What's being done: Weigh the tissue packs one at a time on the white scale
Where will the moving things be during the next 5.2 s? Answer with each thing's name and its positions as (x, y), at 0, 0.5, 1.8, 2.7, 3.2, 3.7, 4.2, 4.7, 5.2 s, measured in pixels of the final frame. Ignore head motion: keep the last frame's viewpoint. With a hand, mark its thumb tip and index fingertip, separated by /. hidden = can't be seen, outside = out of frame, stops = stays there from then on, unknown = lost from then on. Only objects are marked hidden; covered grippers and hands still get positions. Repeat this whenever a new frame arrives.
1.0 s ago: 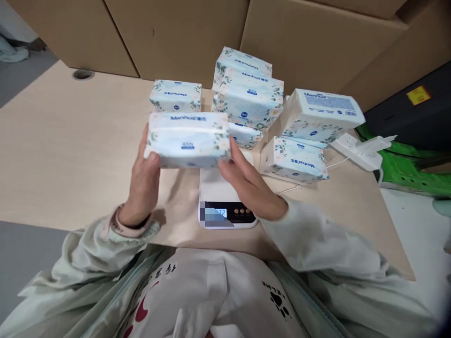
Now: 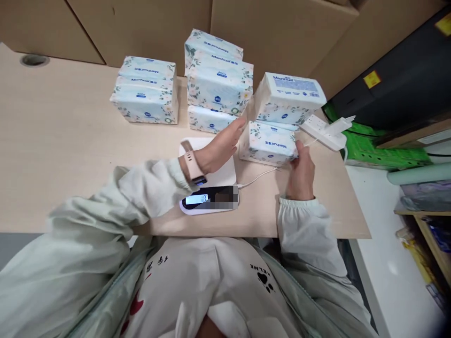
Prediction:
blue floral tissue pack: (269, 144) (217, 143) (215, 145) (138, 127) (131, 111) stops
blue floral tissue pack: (289, 99) (289, 99) (289, 99) (289, 99) (289, 99) (299, 102) (213, 155) (132, 39) (132, 39)
blue floral tissue pack: (220, 84) (220, 84) (220, 84) (220, 84) (220, 84) (220, 84) (220, 84) (220, 84) (205, 74)
right hand: (307, 144)/(295, 140) (255, 160)/(250, 136) (273, 151)/(249, 150) (152, 131)/(155, 132) (337, 115)/(317, 121) (323, 130)/(312, 105) (233, 185)/(233, 154) (258, 117)/(244, 116) unknown

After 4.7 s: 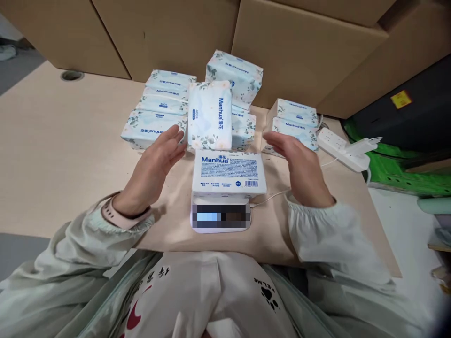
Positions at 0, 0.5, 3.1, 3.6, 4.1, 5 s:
blue floral tissue pack: (210, 115) (226, 94) (221, 93) (242, 104) (227, 165) (227, 165)
left hand: (178, 137)/(188, 127) (226, 96)/(225, 103) (182, 27)/(165, 55) (206, 96)/(224, 103) unknown

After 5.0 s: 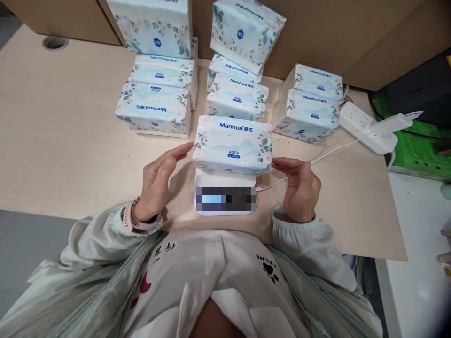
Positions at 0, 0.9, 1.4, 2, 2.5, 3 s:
blue floral tissue pack: (233, 145) (142, 27) (148, 38) stops
blue floral tissue pack: (237, 97) (237, 97) (237, 97) (239, 122) (231, 143) (231, 143)
left hand: (174, 155)/(191, 145) (108, 31)/(124, 43) (203, 96)/(208, 85) (188, 147)/(198, 121) (154, 149)/(173, 144) (165, 150)/(184, 147)
right hand: (312, 158)/(276, 162) (168, 33)/(180, 41) (285, 96)/(271, 99) (282, 160)/(273, 126) (313, 157)/(284, 153) (303, 158)/(274, 156)

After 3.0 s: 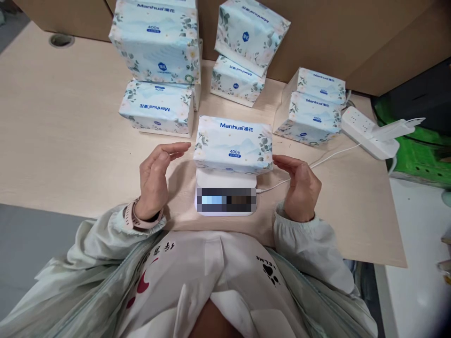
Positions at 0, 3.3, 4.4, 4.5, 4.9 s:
blue floral tissue pack: (252, 34) (234, 153) (234, 150) stops
left hand: (167, 149)/(186, 147) (181, 151)/(196, 147) (160, 140)/(176, 140) (161, 140)/(176, 140) (170, 143)/(177, 139)
right hand: (305, 161)/(276, 158) (282, 148)/(257, 137) (303, 153)/(293, 154) (302, 153)/(293, 154) (298, 154)/(292, 152)

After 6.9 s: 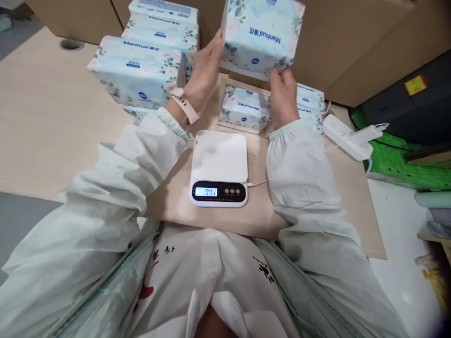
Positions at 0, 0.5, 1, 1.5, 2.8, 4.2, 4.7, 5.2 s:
blue floral tissue pack: (261, 36) (249, 72) stops
blue floral tissue pack: (245, 109) (250, 103) (225, 140) stops
blue floral tissue pack: (311, 120) (311, 120) (311, 120) (311, 120) (311, 120) (311, 120) (291, 108) (228, 142)
right hand: (269, 66)/(265, 80) (274, 62)/(270, 62) (244, 109)/(240, 101) (282, 159)/(274, 143) (286, 159)/(275, 143) (344, 127)/(335, 124) (316, 151)/(312, 128) (286, 164)/(277, 152)

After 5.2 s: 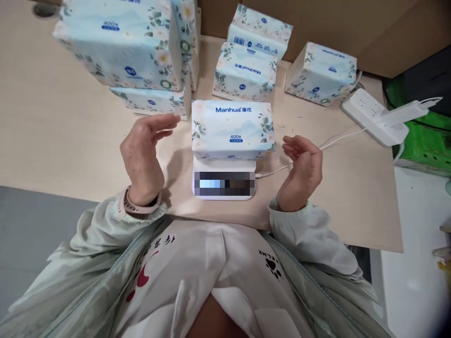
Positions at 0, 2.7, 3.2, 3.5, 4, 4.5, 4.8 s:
blue floral tissue pack: (233, 130) hidden outside stops
blue floral tissue pack: (322, 74) (322, 74) (325, 74) (378, 34) (234, 124) stops
right hand: (302, 155)/(292, 140) (311, 38)/(324, 4) (349, 79)/(340, 79) (377, 103)/(394, 62) (281, 148)/(275, 130) (293, 144)/(280, 142) (304, 142)/(294, 137)

